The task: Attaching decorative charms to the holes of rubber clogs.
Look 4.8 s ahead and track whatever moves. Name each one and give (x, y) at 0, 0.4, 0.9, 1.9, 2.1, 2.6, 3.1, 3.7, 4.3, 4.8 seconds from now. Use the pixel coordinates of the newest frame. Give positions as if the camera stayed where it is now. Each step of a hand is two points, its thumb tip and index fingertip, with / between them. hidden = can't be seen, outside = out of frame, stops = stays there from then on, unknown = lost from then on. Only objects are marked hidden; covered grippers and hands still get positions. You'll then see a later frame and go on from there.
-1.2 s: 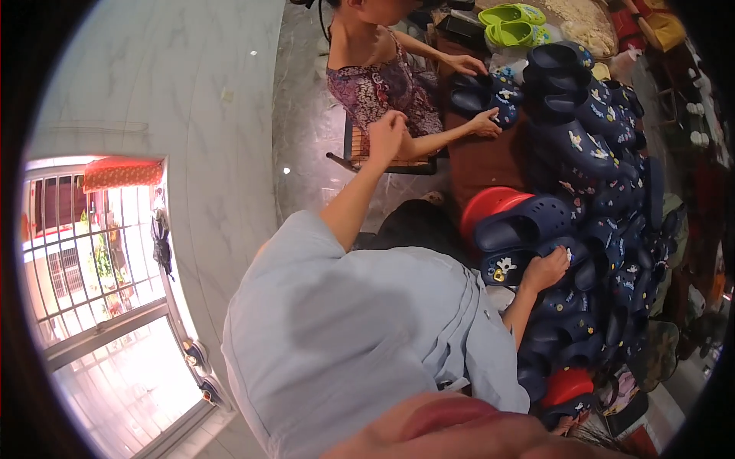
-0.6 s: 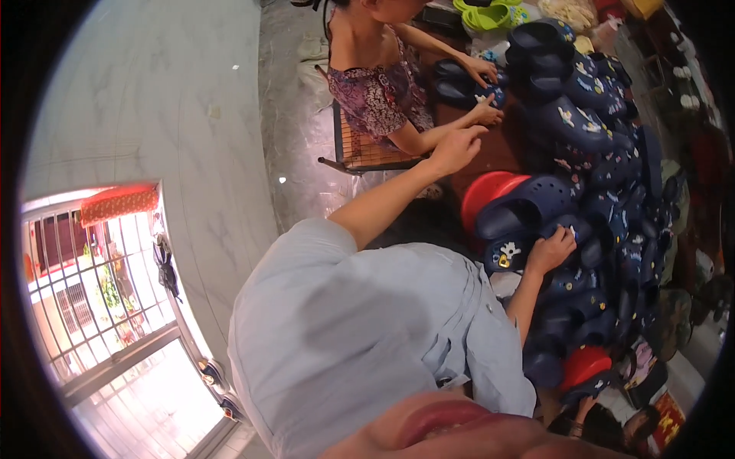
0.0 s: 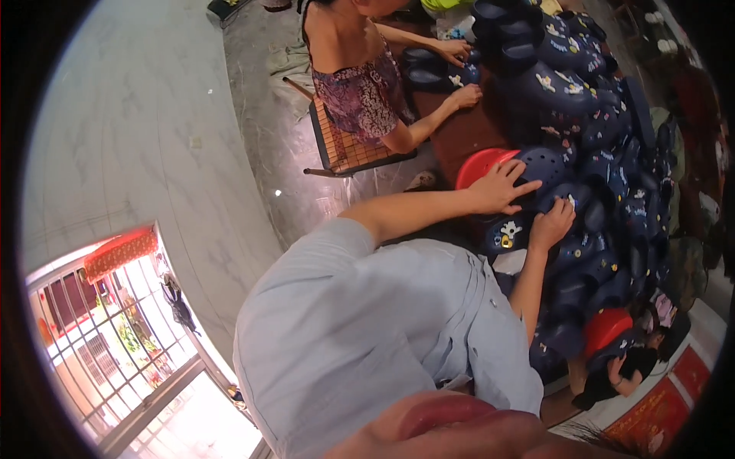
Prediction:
white cartoon character charm: (510, 229) (510, 229) (510, 229) (510, 229) (510, 229) (507, 224) (506, 218) (521, 221) (543, 145) (547, 159)
left hand: (519, 212)/(540, 185) (517, 214)/(539, 188) (516, 211)/(537, 186) (511, 205)/(533, 182) (511, 203)/(534, 180) (510, 202)/(533, 180) (510, 191)/(531, 174) (515, 229)/(532, 222) (539, 144)/(537, 140) (547, 156)/(542, 147)
right hand: (550, 212)/(559, 199) (550, 215)/(557, 201) (549, 212)/(555, 198) (530, 261)/(541, 254) (528, 259)/(536, 254) (503, 234)/(506, 226) (506, 230)/(508, 225) (518, 232)/(524, 222) (502, 209)/(516, 196) (501, 206)/(511, 197)

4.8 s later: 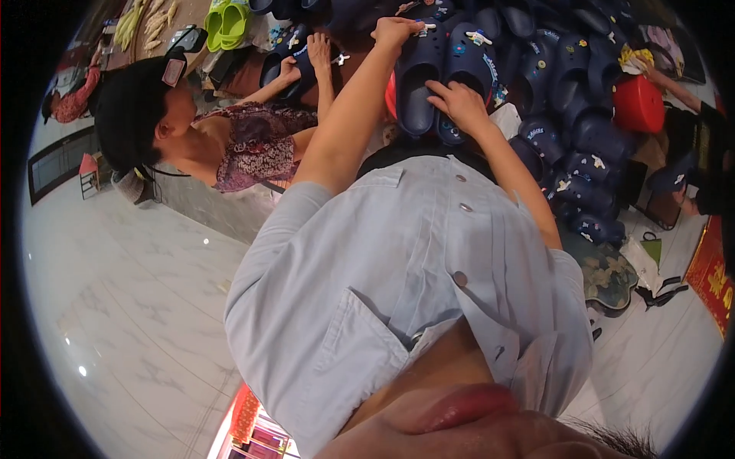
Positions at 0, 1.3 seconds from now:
left hand: (423, 27)/(413, 26) (403, 31)/(393, 16)

